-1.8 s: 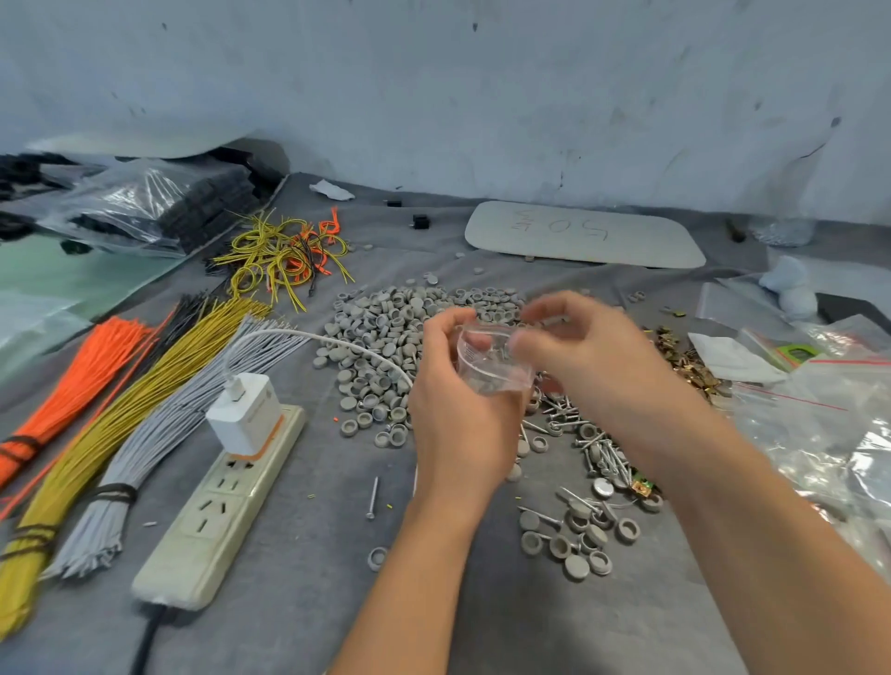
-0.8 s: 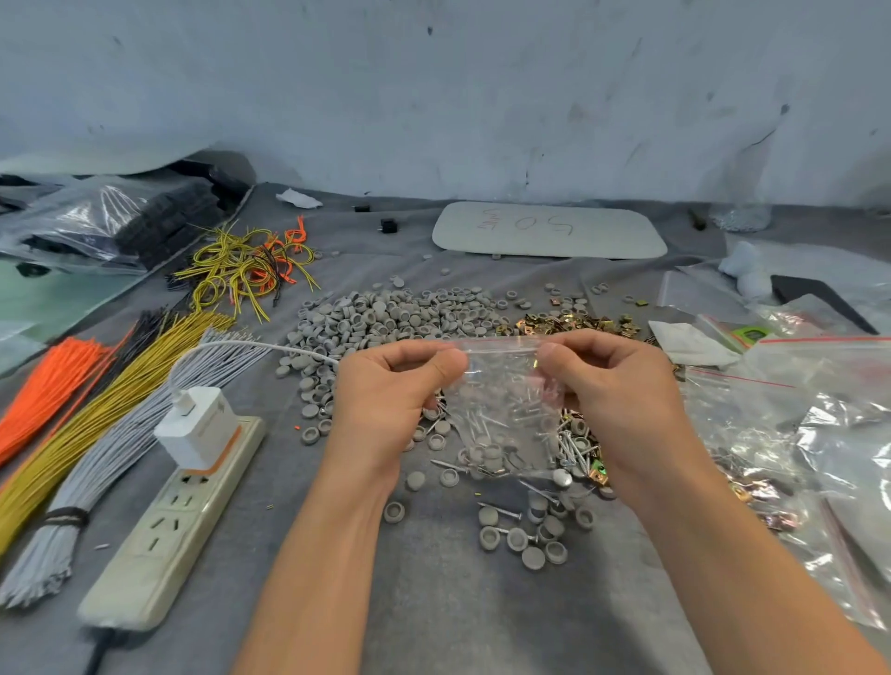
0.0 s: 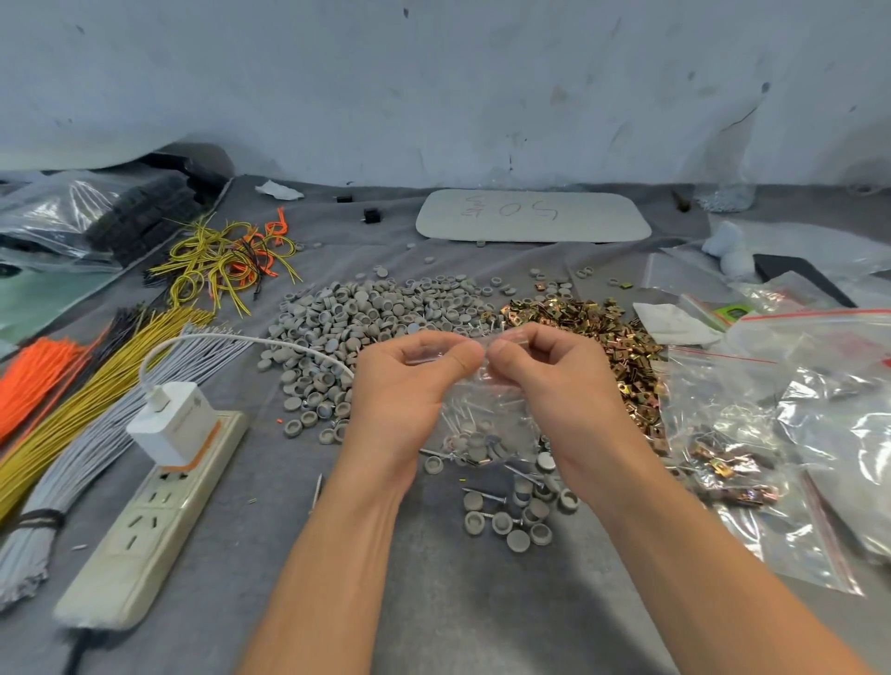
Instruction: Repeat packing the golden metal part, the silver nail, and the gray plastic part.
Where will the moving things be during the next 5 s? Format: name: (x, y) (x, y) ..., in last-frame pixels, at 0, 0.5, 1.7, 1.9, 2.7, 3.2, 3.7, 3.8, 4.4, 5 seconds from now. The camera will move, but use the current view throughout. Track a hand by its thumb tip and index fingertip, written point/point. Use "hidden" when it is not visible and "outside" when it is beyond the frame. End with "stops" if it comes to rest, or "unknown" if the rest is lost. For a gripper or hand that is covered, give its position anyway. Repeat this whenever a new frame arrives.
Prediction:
clear zip bag of hardware: (483, 406) (480, 404) (731, 424) (759, 412) (738, 424) stops
small clear zip bag: hidden hidden hidden hidden (802, 390) (540, 403) (469, 332) (470, 352) (469, 352) (471, 361)
left hand: (486, 350)/(481, 339) (468, 356)/(469, 356) (715, 433)/(664, 411) (779, 457)/(768, 388) (677, 337)/(685, 317) (525, 360)/(469, 295) (527, 370)/(515, 364) (542, 413)/(531, 394) (536, 433)/(515, 387) (498, 389)/(509, 393)
right hand: (483, 348)/(477, 348) (498, 348)/(491, 353) (847, 412)/(823, 382) (876, 453)/outside (869, 365)/(833, 351) (607, 360)/(568, 391) (523, 376)/(527, 381) (524, 363)/(531, 382) (547, 388)/(529, 385) (535, 404)/(528, 420)

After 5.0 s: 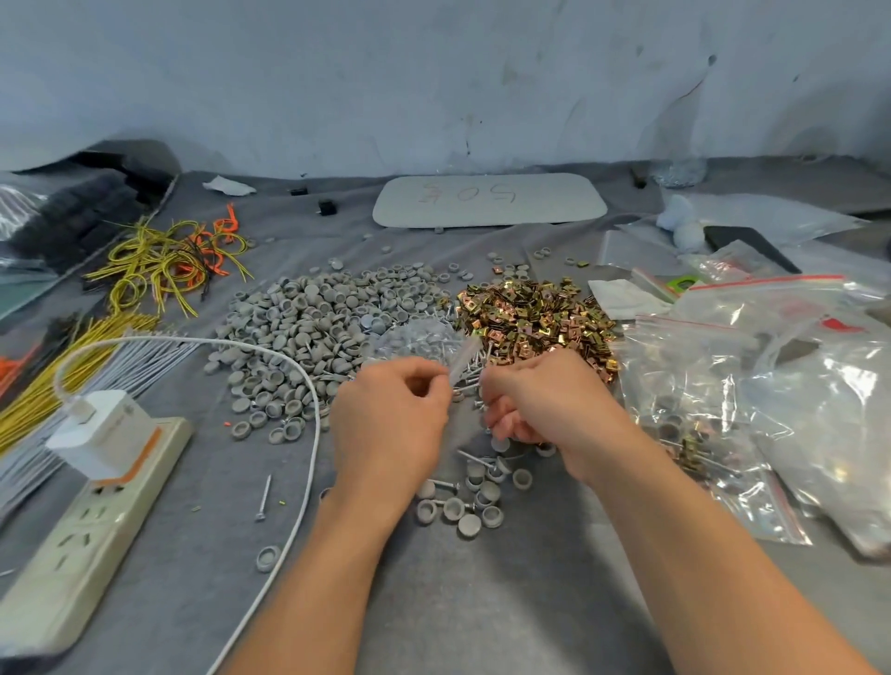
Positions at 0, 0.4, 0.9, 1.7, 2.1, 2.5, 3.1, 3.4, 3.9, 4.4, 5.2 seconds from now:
small clear zip bag: (418, 348) (427, 346) (439, 353) (431, 340) (381, 345) (390, 344) (385, 362) (458, 399) (448, 384) (443, 388) (473, 423)
left hand: (446, 375)/(457, 377) (477, 396)/(442, 338) (466, 378)/(448, 336) (433, 365)/(440, 354) (451, 379)/(462, 339) (474, 413)/(499, 359) (469, 463)/(524, 355) (435, 430)/(470, 335) (457, 413)/(443, 331) (452, 411)/(439, 327) (480, 375)/(484, 347)
right hand: (485, 386)/(478, 403) (454, 364)/(459, 401) (459, 361)/(468, 395) (488, 363)/(515, 411) (439, 389)/(417, 367) (445, 395)/(442, 363) (456, 406)/(439, 381) (461, 415)/(435, 402) (565, 362)/(543, 356) (569, 340)/(560, 347) (487, 369)/(484, 361)

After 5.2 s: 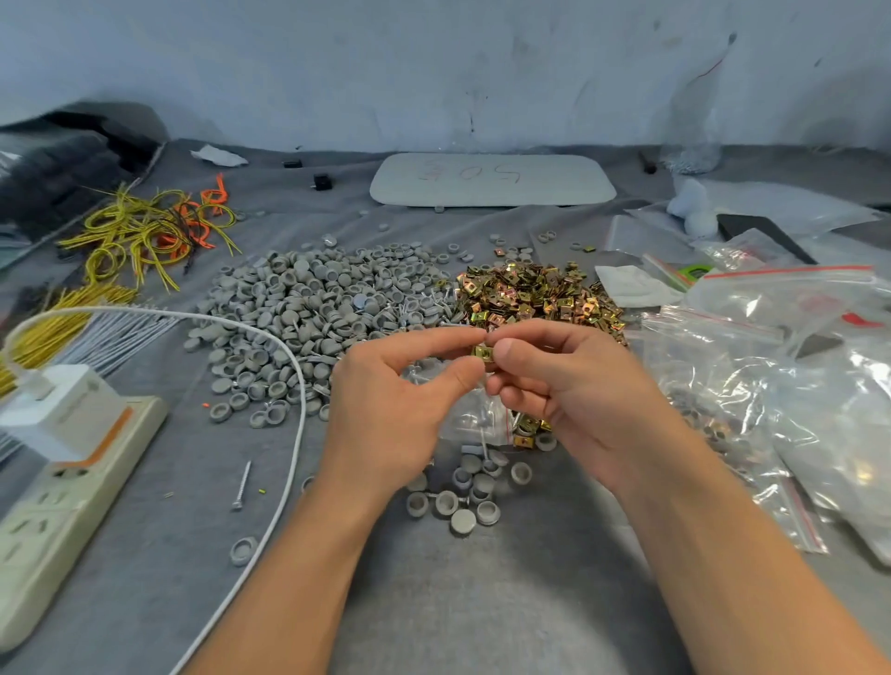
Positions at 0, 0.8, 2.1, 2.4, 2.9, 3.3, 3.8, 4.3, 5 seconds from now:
small clear zip bag: (471, 412) (463, 424) (443, 422) (443, 411) (487, 424) (485, 419) (486, 428) (486, 435) (483, 437)
golden metal clip: (483, 353) (485, 363) (465, 501) (480, 446) (506, 351) (484, 367) (492, 381) (484, 374) (477, 378)
left hand: (480, 360)/(486, 330) (479, 369)/(482, 359) (416, 348)/(428, 316) (418, 352)/(434, 334) (497, 389)/(498, 365) (481, 380)/(486, 359) (490, 396)/(492, 374) (490, 383)/(493, 370) (478, 384)/(475, 375)
right hand: (488, 354)/(485, 345) (491, 377)/(484, 362) (466, 457)/(455, 451) (444, 512)/(435, 504) (515, 350)/(509, 335) (495, 370)/(486, 355) (491, 396)/(494, 380) (482, 388)/(490, 380) (485, 389)/(484, 392)

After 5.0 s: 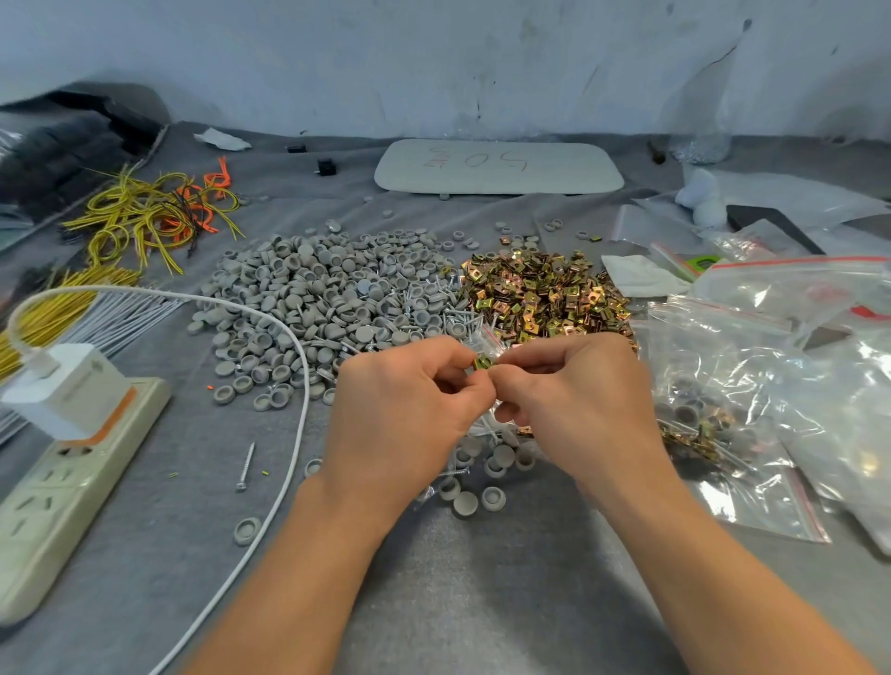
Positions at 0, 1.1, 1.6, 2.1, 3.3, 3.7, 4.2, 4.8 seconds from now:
small clear zip bag: (487, 422) (470, 400) (464, 440) (491, 383) (400, 317) (448, 343) (457, 351) (472, 364)
golden metal clip: (483, 363) (443, 327) (484, 359) hidden hidden hidden hidden hidden
left hand: (483, 370)/(480, 360) (445, 338)/(443, 333) (482, 364)/(496, 353) (531, 427)/(471, 290) (446, 295)/(406, 254) (454, 353)/(448, 279) (466, 361)/(456, 285) (507, 375)/(489, 298)
right hand: (490, 375)/(490, 377) (513, 366)/(514, 353) (483, 368)/(468, 369) (551, 361)/(537, 358) (536, 357)/(518, 359) (525, 427)/(505, 427) (531, 406)/(528, 418) (503, 359)/(501, 336)

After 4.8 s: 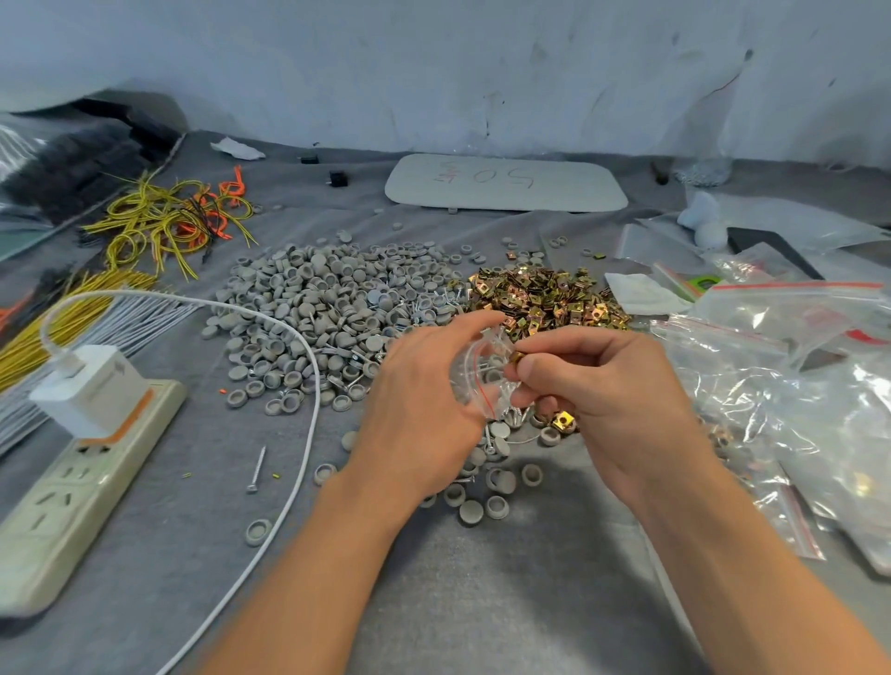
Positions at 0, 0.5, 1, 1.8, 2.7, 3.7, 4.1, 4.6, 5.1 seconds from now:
small clear zip bag: (480, 376) (479, 379) (434, 332) (469, 357) (497, 415) (494, 421) (488, 425) (493, 429) (497, 431)
golden metal clip: (517, 358) (498, 371) hidden hidden hidden hidden hidden hidden hidden
golden metal clip: hidden hidden hidden (579, 367) (523, 375) (520, 367) (515, 372) (522, 383) (513, 392)
left hand: (513, 388)/(498, 312) (502, 392)/(497, 308) (469, 337)/(441, 275) (473, 376)/(469, 298) (516, 385)/(525, 357) (520, 382)/(520, 366) (524, 379)/(522, 368) (525, 392)/(528, 361) (506, 400)/(517, 376)
right hand: (511, 373)/(511, 351) (496, 383)/(499, 362) (573, 392)/(566, 384) (580, 383)/(571, 365) (520, 386)/(521, 373) (516, 395)/(521, 383) (512, 385)/(515, 376) (522, 388)/(519, 372) (505, 399)/(496, 380)

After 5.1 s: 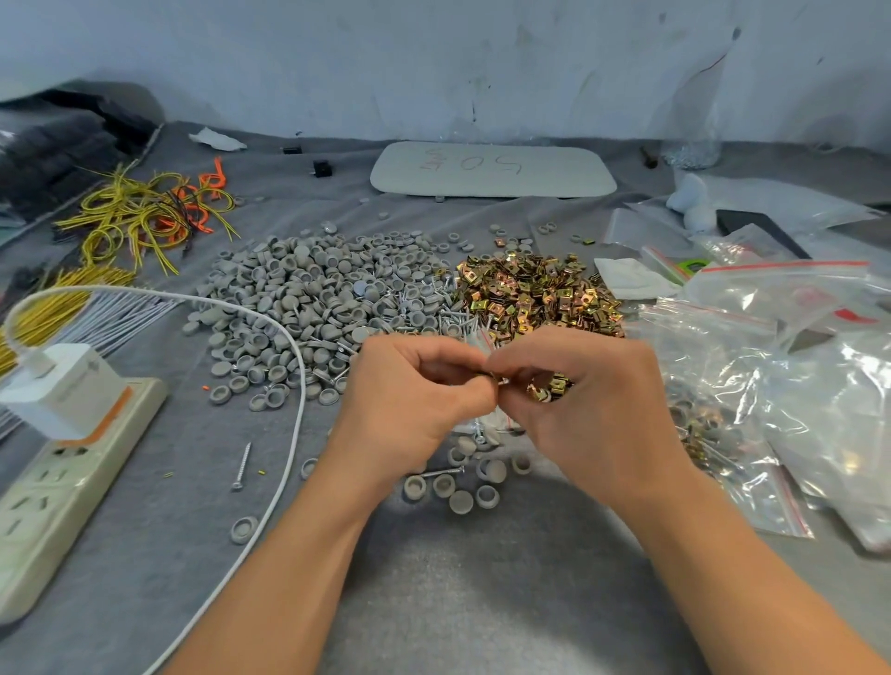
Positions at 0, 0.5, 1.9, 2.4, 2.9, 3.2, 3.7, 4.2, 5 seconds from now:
small clear zip bag: (484, 420) (481, 432) (486, 426) (474, 425) (478, 431) (471, 430) (473, 379) (466, 371) (459, 369)
left hand: (493, 388)/(504, 364) (506, 409)/(511, 387) (499, 407)/(508, 376) (482, 391)/(498, 368) (488, 408)/(493, 383) (480, 399)/(495, 376) (518, 452)/(487, 301) (499, 404)/(477, 315) (490, 399)/(475, 309)
right hand: (492, 387)/(482, 368) (493, 412)/(499, 406) (498, 404)/(495, 389) (491, 385)/(476, 371) (483, 398)/(475, 387) (490, 400)/(483, 385) (609, 320)/(592, 298) (552, 384)/(545, 376) (538, 372)/(541, 363)

